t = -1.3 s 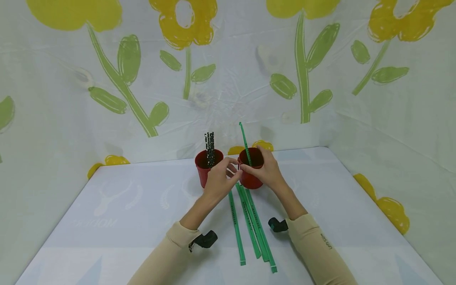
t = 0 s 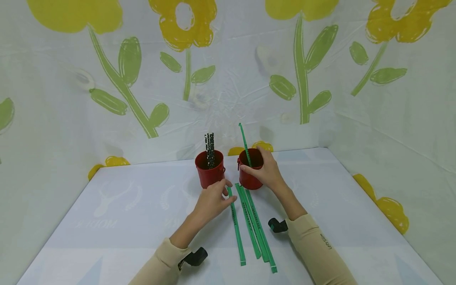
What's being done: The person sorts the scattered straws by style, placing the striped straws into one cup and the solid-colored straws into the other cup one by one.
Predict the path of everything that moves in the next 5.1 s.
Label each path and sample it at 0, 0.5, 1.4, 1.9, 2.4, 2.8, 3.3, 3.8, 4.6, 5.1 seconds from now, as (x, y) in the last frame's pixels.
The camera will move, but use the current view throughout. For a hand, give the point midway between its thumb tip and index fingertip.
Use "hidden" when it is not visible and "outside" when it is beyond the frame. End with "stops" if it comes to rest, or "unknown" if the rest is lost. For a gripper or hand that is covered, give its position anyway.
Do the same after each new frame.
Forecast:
green wrapped straw: (236, 224) (236, 224) (235, 226) (231, 227) (225, 228) (223, 227) (222, 227) (221, 228) (221, 223) (220, 218)
left hand: (233, 194) (235, 202) (235, 207) (233, 205) (230, 206) (230, 207) (230, 208) (230, 209) (229, 206) (228, 200)

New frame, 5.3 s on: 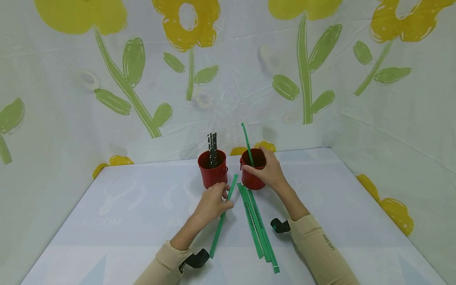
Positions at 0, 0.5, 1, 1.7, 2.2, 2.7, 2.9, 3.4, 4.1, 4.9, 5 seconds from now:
green wrapped straw: (224, 215) (226, 210) (231, 201) (238, 189) (242, 175) (243, 156) (243, 145) (244, 130) (246, 130) (249, 142) (249, 144)
left hand: (230, 198) (230, 193) (235, 186) (241, 171) (244, 159) (242, 140) (242, 132) (242, 117) (243, 115) (246, 126) (246, 127)

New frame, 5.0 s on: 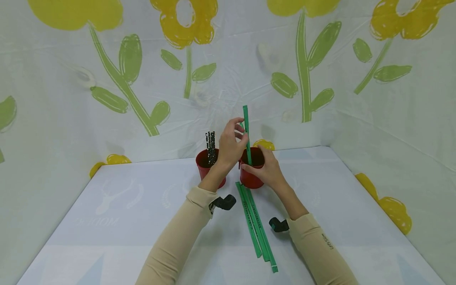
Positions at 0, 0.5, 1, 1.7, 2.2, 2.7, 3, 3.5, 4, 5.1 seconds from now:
left hand: (245, 126) (241, 130) (239, 134) (240, 145) (242, 152) (243, 162) (242, 169) (241, 180) (245, 194) (241, 210)

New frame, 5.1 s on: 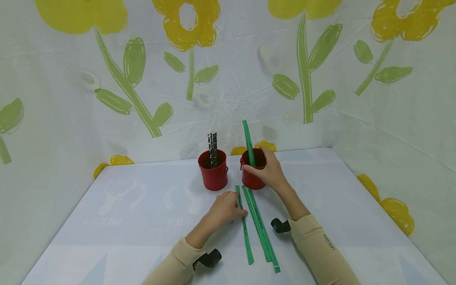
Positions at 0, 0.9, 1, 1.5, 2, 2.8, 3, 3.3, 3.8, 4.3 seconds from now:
green wrapped straw: (244, 223) (234, 223) (233, 223) (232, 223) (231, 222) (228, 216) (228, 212) (229, 208) (233, 196) (238, 175)
left hand: (243, 210) (240, 209) (240, 208) (239, 208) (239, 207) (235, 198) (235, 195) (234, 190) (237, 179) (241, 164)

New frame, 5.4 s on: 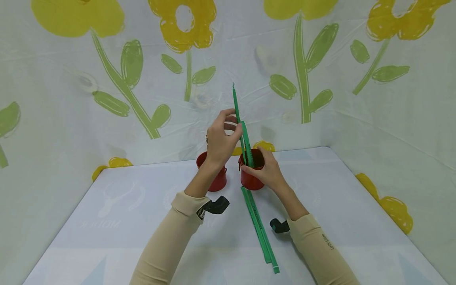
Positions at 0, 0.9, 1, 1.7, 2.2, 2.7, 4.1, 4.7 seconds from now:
green wrapped straw: (239, 127) (246, 135) (246, 137) (249, 151) stops
left hand: (238, 117) (244, 124) (244, 126) (244, 130) (240, 139) (242, 148) (246, 179) (250, 190)

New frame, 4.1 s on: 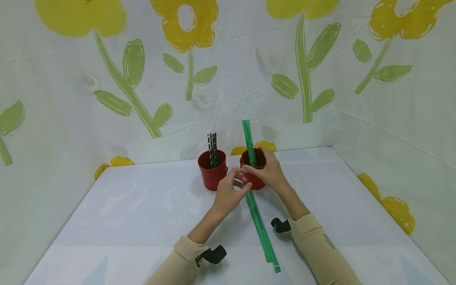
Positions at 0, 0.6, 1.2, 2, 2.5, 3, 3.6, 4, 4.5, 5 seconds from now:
green wrapped straw: (256, 223) (256, 223) (256, 223) (255, 224) (254, 225) (250, 226) (239, 226) (238, 226) stops
left hand: (247, 178) (251, 190) (257, 200) (255, 202) (251, 203) (248, 212) (242, 212) stops

